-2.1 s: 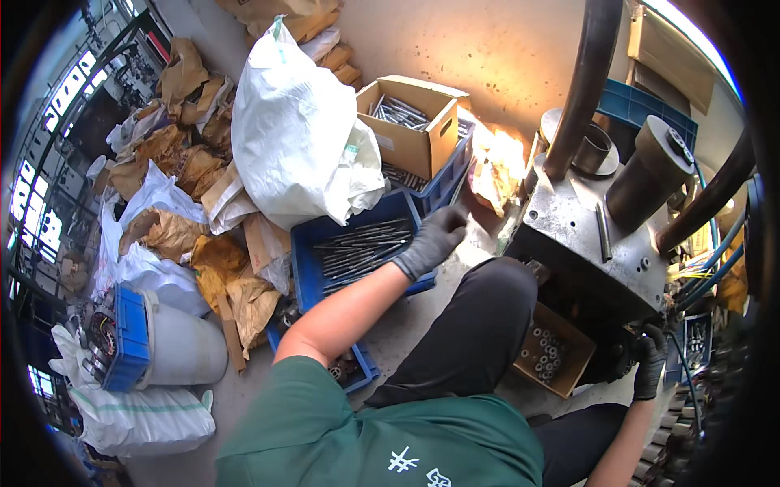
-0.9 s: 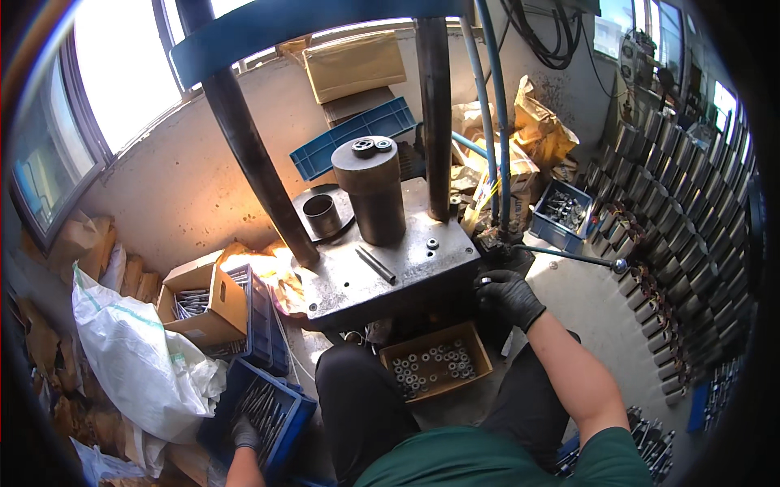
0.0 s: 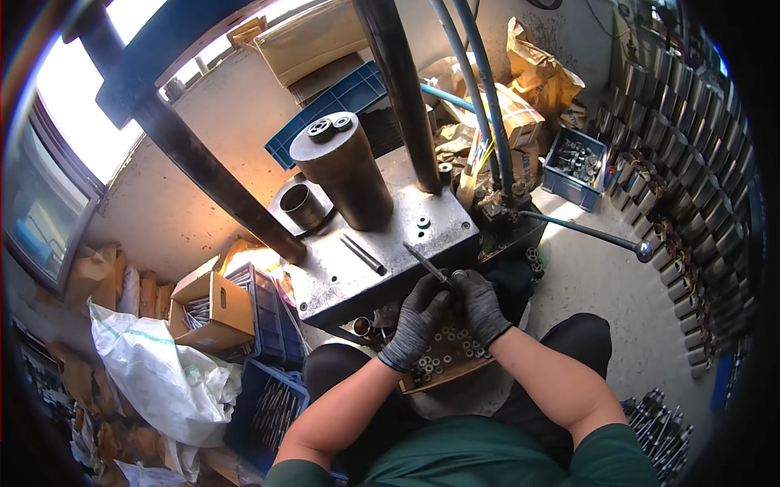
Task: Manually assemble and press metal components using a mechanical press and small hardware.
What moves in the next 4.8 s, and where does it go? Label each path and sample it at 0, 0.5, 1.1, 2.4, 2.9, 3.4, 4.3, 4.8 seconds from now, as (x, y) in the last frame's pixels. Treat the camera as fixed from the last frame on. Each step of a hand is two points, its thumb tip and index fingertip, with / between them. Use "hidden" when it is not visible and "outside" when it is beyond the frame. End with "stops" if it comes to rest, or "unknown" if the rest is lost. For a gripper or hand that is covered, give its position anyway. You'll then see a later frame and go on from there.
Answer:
thin steel shaft: (427, 264) (459, 286) (461, 289) (434, 271) (443, 277) (435, 288) (448, 283) (460, 279)
small ball bearing: (480, 262) (476, 263) (463, 286) hidden hidden hidden hidden hidden
round slotted steel die: (321, 129) (321, 129) (321, 129) (319, 131) (325, 199) (314, 282) (309, 271) hidden
small steel ring: (342, 123) (342, 123) (342, 123) (342, 123) (330, 207) (324, 267) (324, 268) hidden
left hand: (446, 291)/(445, 277) (463, 315)/(459, 310) (465, 316)/(456, 313) (340, 152)/(325, 126) (330, 201)/(323, 187) (302, 282)/(283, 264) (321, 278)/(307, 256) (301, 267)/(281, 259)
right hand: (455, 275)/(452, 280) (476, 259)/(473, 251) (462, 269)/(455, 270) (429, 283)/(433, 277) (436, 291)/(438, 284) (427, 303)/(430, 295) (438, 299)/(441, 294) (446, 295)/(446, 288)

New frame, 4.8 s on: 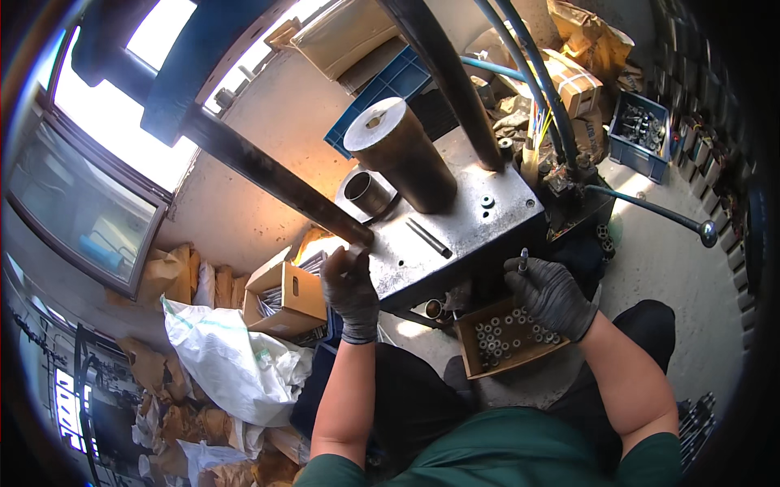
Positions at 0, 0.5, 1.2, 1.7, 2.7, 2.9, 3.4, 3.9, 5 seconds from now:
thin steel shaft: (523, 261) (504, 267) (491, 273) (493, 266) (491, 278) (479, 269) (473, 262) (380, 129) hidden
dark steel sleeve tube: (428, 237) (428, 237) (428, 237) (428, 237) (432, 234) (430, 235) (428, 210) (320, 128) (337, 59)
small ball bearing: hidden hidden hidden hidden (485, 272) (469, 262) (465, 254) (361, 127) hidden
blue press lever with ball knob: (652, 208) (652, 208) (652, 208) (652, 208) (652, 208) (652, 208) (624, 198) (635, 200) (623, 199)
left hand: (366, 253)/(345, 246) (401, 139)/(382, 129) (376, 125)/(365, 120) (374, 124)/(361, 119) (504, 282)/(510, 279) (490, 265)/(496, 267) (481, 272)/(478, 263) (367, 126)/(342, 114) (369, 97)/(356, 89)
right hand: (508, 278)/(509, 270) (498, 283)/(500, 275) (487, 290)/(491, 278) (490, 282)/(495, 275) (532, 278)/(526, 270) (537, 278)/(534, 278) (647, 214)/(637, 206) (649, 227)/(653, 181) (641, 233)/(648, 205)

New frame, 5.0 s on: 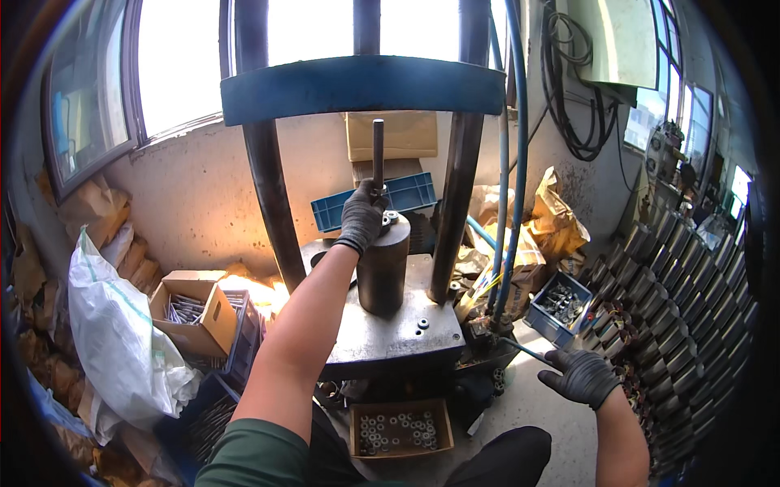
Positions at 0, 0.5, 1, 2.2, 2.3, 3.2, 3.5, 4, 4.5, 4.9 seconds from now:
blue press lever with ball knob: (533, 353) (530, 353) (535, 365) (536, 375) (536, 376) (555, 314) (537, 366) stops
left hand: (382, 199)/(377, 186) (379, 196)/(373, 183) (386, 200)/(382, 179) (396, 199)/(388, 188) (396, 199)/(388, 188) (394, 191)/(385, 189) (389, 187)/(392, 184) (386, 191)/(392, 191) stops
right hand: (541, 376)/(551, 360) (542, 380)/(548, 362) (544, 412)/(545, 404) (546, 427)/(554, 423) (544, 429)/(552, 423) (589, 247)/(584, 240) (564, 402)/(559, 391) (554, 407)/(553, 398) (554, 408)/(550, 400) (558, 401)/(555, 392)

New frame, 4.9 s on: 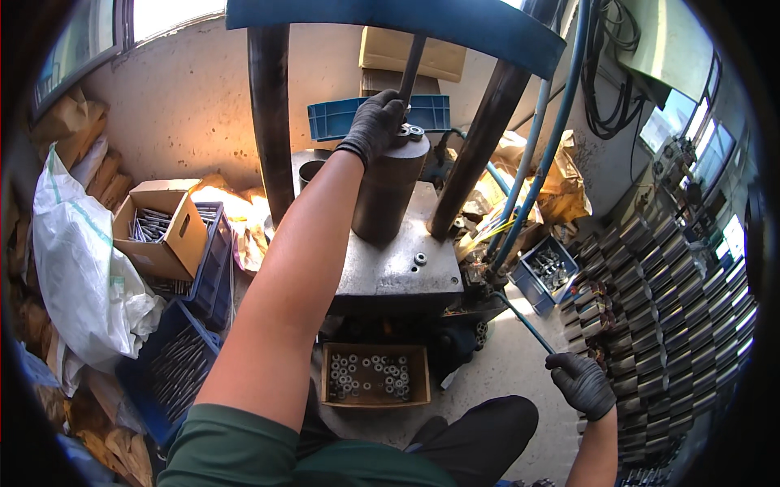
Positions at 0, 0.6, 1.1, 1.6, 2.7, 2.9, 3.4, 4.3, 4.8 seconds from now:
blue press lever with ball knob: (529, 328) (532, 326) (557, 272) (551, 267) (547, 326) (566, 329) stops
left hand: (399, 105)/(406, 105) (402, 105)/(409, 104) (397, 98)/(405, 95) (399, 101)/(398, 89) (409, 290)/(414, 275) (404, 299)/(411, 287) (385, 295)/(389, 286) (405, 292)/(415, 275) (404, 99)/(391, 107)
right hand: (553, 374)/(550, 363) (559, 367)/(557, 359) (601, 202)/(599, 206) (594, 200)/(605, 183) (539, 333)/(547, 321) (480, 345)/(483, 332) (409, 339)/(411, 331) (412, 337)/(418, 327) (416, 333)/(421, 325)

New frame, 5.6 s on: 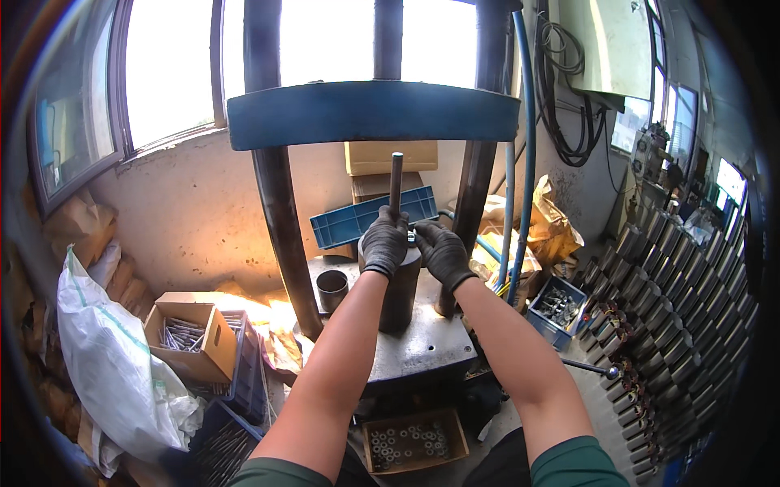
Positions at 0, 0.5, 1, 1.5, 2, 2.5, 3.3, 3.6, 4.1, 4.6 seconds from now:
dark steel sleeve tube: (396, 185) (336, 206) (347, 193) (404, 169) (413, 165) (399, 164) stops
blue press lever with ball knob: (583, 366) (583, 366) (583, 366) (583, 366) (555, 354) (544, 354) (544, 374) (548, 358) (556, 322) (541, 358)
left hand: (403, 214)/(393, 215) (380, 207)/(375, 207) (382, 203)/(381, 205) (410, 198)/(403, 197) (417, 194)/(409, 195) (408, 187)/(403, 190) stops
right hand: (416, 237)/(416, 225) (400, 242)/(405, 231) (399, 242)/(403, 225) (517, 306)/(510, 300) (581, 369)/(578, 349) (576, 384)/(568, 365) (566, 426)/(564, 423) (575, 371)/(574, 359) (577, 261)/(580, 243) (565, 387)/(558, 375)

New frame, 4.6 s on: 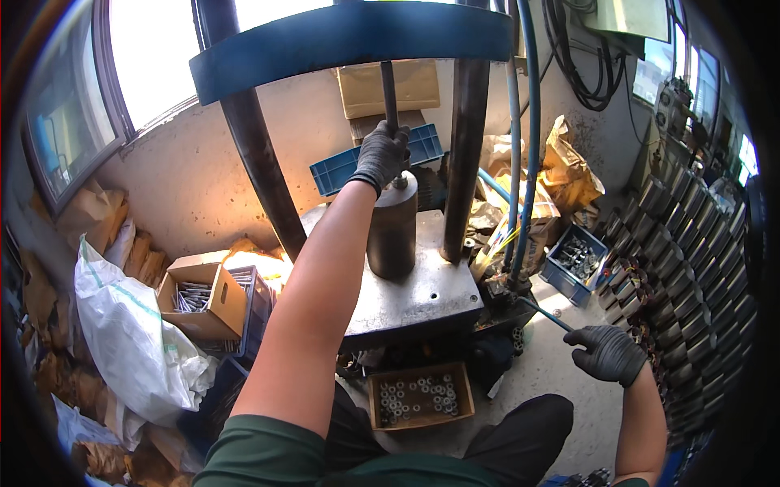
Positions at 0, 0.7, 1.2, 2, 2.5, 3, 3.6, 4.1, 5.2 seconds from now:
thin steel shaft: (399, 179) (396, 179) (395, 179) (399, 177) (399, 178) (396, 179) (399, 178) (397, 179) (374, 175)
dark steel sleeve tube: (390, 97) (390, 99) (388, 99) (391, 100) (391, 100) (389, 101) (390, 103) (389, 103) (359, 99)
blue press lever with ball knob: (552, 318) (551, 329) (555, 329) (557, 331) (556, 330) (554, 331) (555, 331) (555, 333) (587, 272)
left hand: (408, 128)/(401, 133) (406, 129)/(399, 133) (404, 128)/(397, 132) (409, 128)/(401, 131) (408, 128)/(401, 131) (406, 129)/(398, 134) (406, 130)/(399, 135) (406, 131)/(400, 135) (373, 130)/(374, 130)
right hand: (576, 354)/(570, 339) (571, 380)/(566, 373) (573, 379)/(566, 372) (576, 378)/(568, 371) (574, 383)/(568, 378) (572, 380)/(565, 373) (572, 381)/(566, 373) (572, 385)/(565, 378) (565, 179)/(579, 194)

